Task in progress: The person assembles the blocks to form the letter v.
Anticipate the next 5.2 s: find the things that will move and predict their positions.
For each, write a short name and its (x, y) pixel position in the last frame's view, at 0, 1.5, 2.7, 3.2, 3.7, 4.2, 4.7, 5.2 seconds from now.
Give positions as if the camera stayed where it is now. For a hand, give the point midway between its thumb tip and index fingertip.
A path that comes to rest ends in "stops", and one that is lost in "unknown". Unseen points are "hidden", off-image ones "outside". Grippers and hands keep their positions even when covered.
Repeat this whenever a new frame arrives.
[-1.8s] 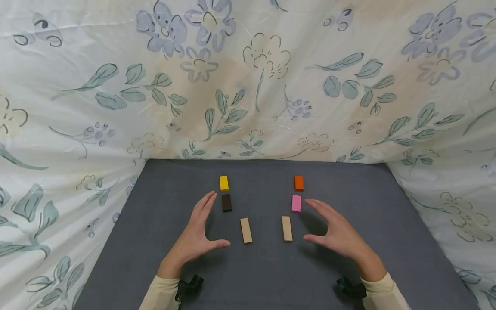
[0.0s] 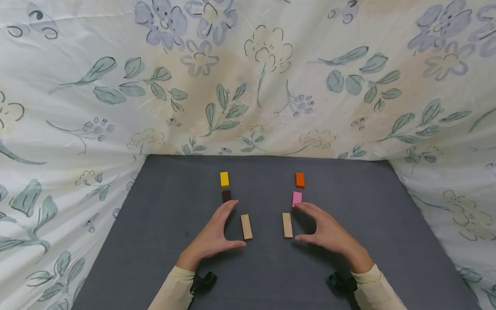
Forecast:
plain wooden block: (246, 226) (246, 226) (250, 225) (255, 228) (258, 230) (260, 232) stops
plain wooden block: (288, 225) (288, 225) (287, 226) (285, 227) (283, 230) (278, 232) stops
left hand: (243, 223) (248, 226) (253, 227) (257, 230) (261, 233) stops
right hand: (297, 222) (290, 225) (290, 227) (287, 229) (285, 232) (281, 234) stops

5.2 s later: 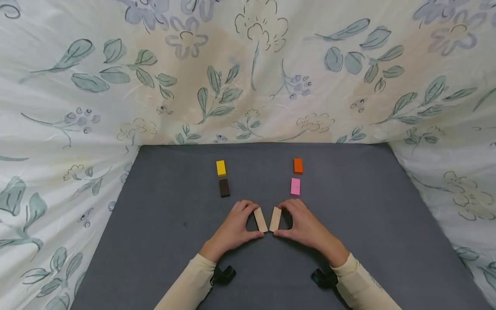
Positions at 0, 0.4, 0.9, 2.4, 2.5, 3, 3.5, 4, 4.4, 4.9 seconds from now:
left hand: (263, 222) (264, 221) (264, 221) (278, 246) stops
right hand: (277, 223) (277, 222) (277, 223) (278, 221) (278, 221) (278, 221) (296, 201) (302, 188) stops

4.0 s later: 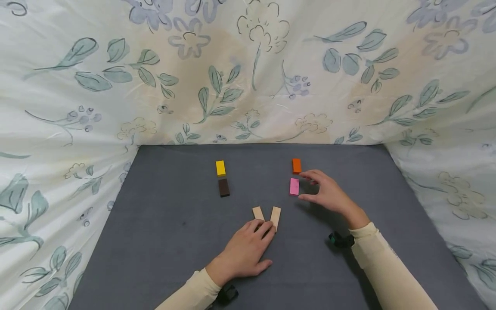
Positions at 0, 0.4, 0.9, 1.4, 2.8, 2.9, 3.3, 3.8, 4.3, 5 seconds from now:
right hand: (301, 188) (299, 186) (299, 186) (299, 187) (296, 187) (296, 187) (295, 188) (293, 189) (292, 190) (289, 192)

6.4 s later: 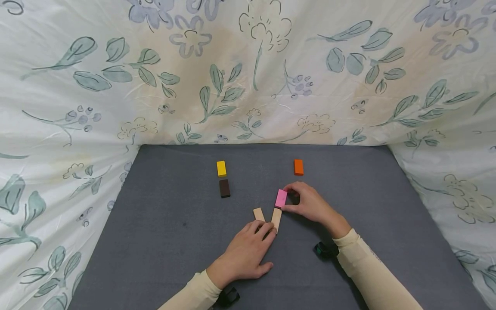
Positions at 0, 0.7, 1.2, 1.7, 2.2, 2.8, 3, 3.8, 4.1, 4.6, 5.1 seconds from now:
right hand: (284, 201) (283, 203) (285, 201) (285, 200) (293, 190) (306, 172) (306, 169) (304, 165) stops

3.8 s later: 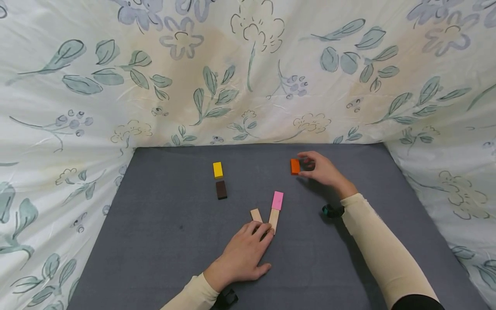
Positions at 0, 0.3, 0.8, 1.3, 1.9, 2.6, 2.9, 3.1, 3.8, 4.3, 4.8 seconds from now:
orange block: (295, 166) (295, 166) (295, 166) (295, 166) (295, 166) (294, 168) (292, 168) (290, 168) (289, 173) stops
right hand: (301, 165) (301, 165) (299, 165) (300, 166) (300, 166) (299, 167) (297, 168) (295, 168) (294, 173) stops

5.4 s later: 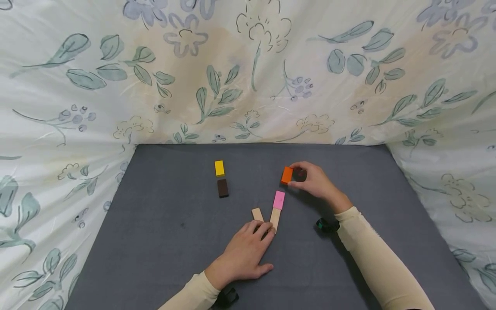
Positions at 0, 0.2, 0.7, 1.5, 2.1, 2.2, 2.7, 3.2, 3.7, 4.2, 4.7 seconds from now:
right hand: (292, 176) (291, 177) (290, 177) (288, 181) (286, 183) (286, 184) (286, 184) (286, 185) (286, 182) stops

